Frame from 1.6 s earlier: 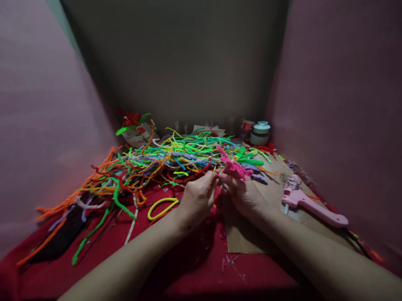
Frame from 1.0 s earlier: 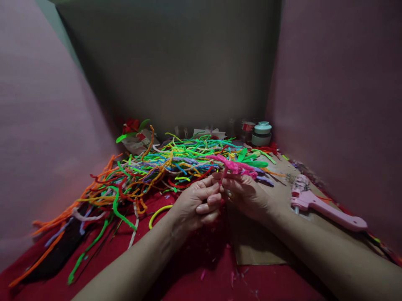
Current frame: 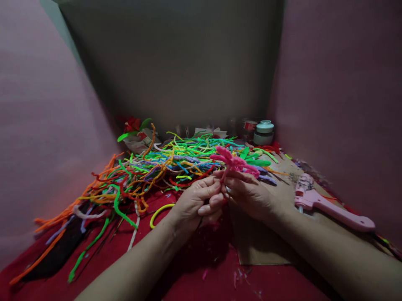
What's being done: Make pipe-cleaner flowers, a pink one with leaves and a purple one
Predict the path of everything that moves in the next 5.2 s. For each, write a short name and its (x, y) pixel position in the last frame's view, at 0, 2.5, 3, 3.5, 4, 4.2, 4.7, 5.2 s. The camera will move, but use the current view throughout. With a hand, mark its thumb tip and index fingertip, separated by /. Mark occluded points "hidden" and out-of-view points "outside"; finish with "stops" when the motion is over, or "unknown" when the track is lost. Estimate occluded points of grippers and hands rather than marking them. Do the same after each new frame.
pink pipe-cleaner flower: (233, 163) (230, 173) (228, 172) (229, 172) (229, 169) (232, 163) stops
left hand: (222, 181)/(226, 181) (216, 186)/(223, 200) (226, 217)/(228, 209) (232, 213)/(226, 213) (212, 179)/(202, 194) (213, 179)/(212, 179) (228, 190)/(230, 188) (230, 181)/(227, 185)

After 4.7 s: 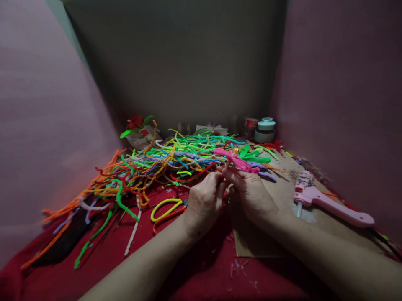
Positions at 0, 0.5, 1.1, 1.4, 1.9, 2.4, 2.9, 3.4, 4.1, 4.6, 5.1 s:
left hand: (227, 185)/(229, 183) (228, 175)/(226, 180) (221, 179)/(226, 176) (225, 181)/(225, 183) (222, 174)/(222, 181) (223, 176)/(228, 179) (222, 175)/(230, 174) (225, 179)/(223, 183) (224, 177)/(222, 185) (223, 176)/(221, 183) (222, 174)/(225, 180)

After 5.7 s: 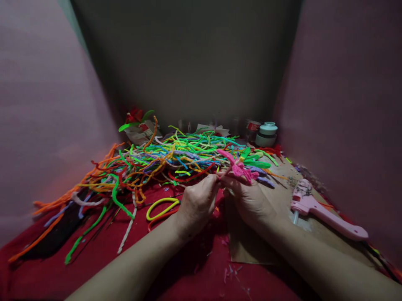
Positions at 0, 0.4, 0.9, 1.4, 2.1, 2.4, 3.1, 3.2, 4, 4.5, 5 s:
pink pipe-cleaner flower: (237, 168) (234, 162) (234, 163) (236, 162) (229, 166) (230, 166) (229, 168) (228, 170) (223, 176) (222, 175) (219, 180)
left hand: (219, 187)/(224, 185) (221, 178)/(219, 186) (222, 182)/(223, 184) (218, 175)/(219, 177) (234, 186)/(230, 195) (235, 186)/(226, 195) (219, 182)/(219, 179) (204, 166)/(209, 172) (207, 173)/(203, 178) (198, 163)/(199, 169) (200, 176)/(201, 182)
right hand: (223, 179)/(225, 175) (222, 179)/(219, 174) (223, 181)/(222, 177) (228, 174)/(224, 173) (228, 178)/(223, 181) (227, 179)/(222, 179) (226, 178)/(225, 175) (225, 180)/(223, 178) (223, 187)/(219, 186) (224, 187)/(220, 184) (224, 186)/(218, 179)

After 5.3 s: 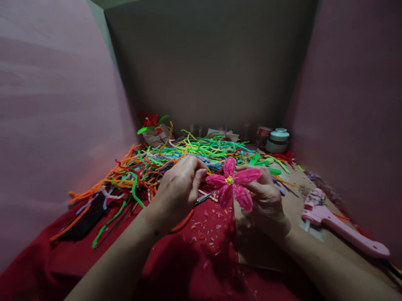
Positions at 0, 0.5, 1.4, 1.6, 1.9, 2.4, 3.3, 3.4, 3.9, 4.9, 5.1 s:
pink pipe-cleaner flower: (230, 181) (233, 182) (231, 184) (231, 185) (230, 186) (229, 187) (235, 179) (243, 170) (252, 159) (249, 163) (247, 164)
scissors with yellow and red handles: (192, 209) (188, 208) (180, 198) (180, 199) (181, 200) (181, 201) (175, 195) (176, 194) (189, 200) (185, 196) (185, 196)
left hand: (203, 171)/(203, 179) (181, 209)/(180, 215) (167, 204)/(184, 190) (166, 205)/(185, 191) (167, 204)/(186, 189) (168, 207)/(183, 192) (165, 202)/(178, 191) (169, 201)/(179, 191) (188, 204)/(195, 198) (234, 190)/(231, 186) (236, 187)/(234, 186)
right hand: (236, 186)/(229, 181) (236, 187)/(232, 181) (234, 191)/(231, 183) (233, 191)/(229, 186) (235, 190)/(229, 186) (232, 192)/(229, 187) (235, 188)/(233, 185) (239, 180)/(239, 181) (242, 173)/(243, 171) (238, 180)/(238, 176) (237, 180)/(238, 176)

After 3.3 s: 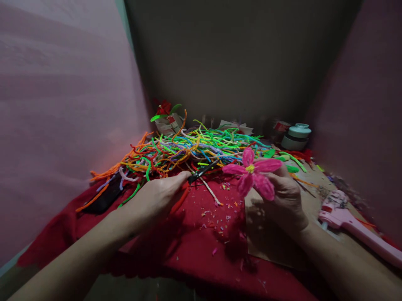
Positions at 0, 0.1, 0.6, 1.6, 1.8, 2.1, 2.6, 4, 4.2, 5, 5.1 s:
pink pipe-cleaner flower: (251, 171) (261, 162) (272, 151) (268, 156) (265, 157) (263, 163) (260, 156) (261, 157) stops
scissors with yellow and red handles: (189, 181) (189, 181) (200, 188) (199, 185) stops
left hand: (178, 187)/(190, 178) (181, 187)/(190, 179) (199, 192)/(205, 187) (248, 182)/(245, 178) (250, 179)/(247, 179) (243, 178)/(245, 180) (250, 172)/(247, 179) (249, 173)/(243, 180) stops
right hand: (250, 180)/(249, 177) (255, 173)/(255, 173) (259, 166)/(260, 164) (254, 172)/(254, 168) (253, 173)/(253, 169) (250, 172)/(247, 170) (248, 172)/(244, 169) stops

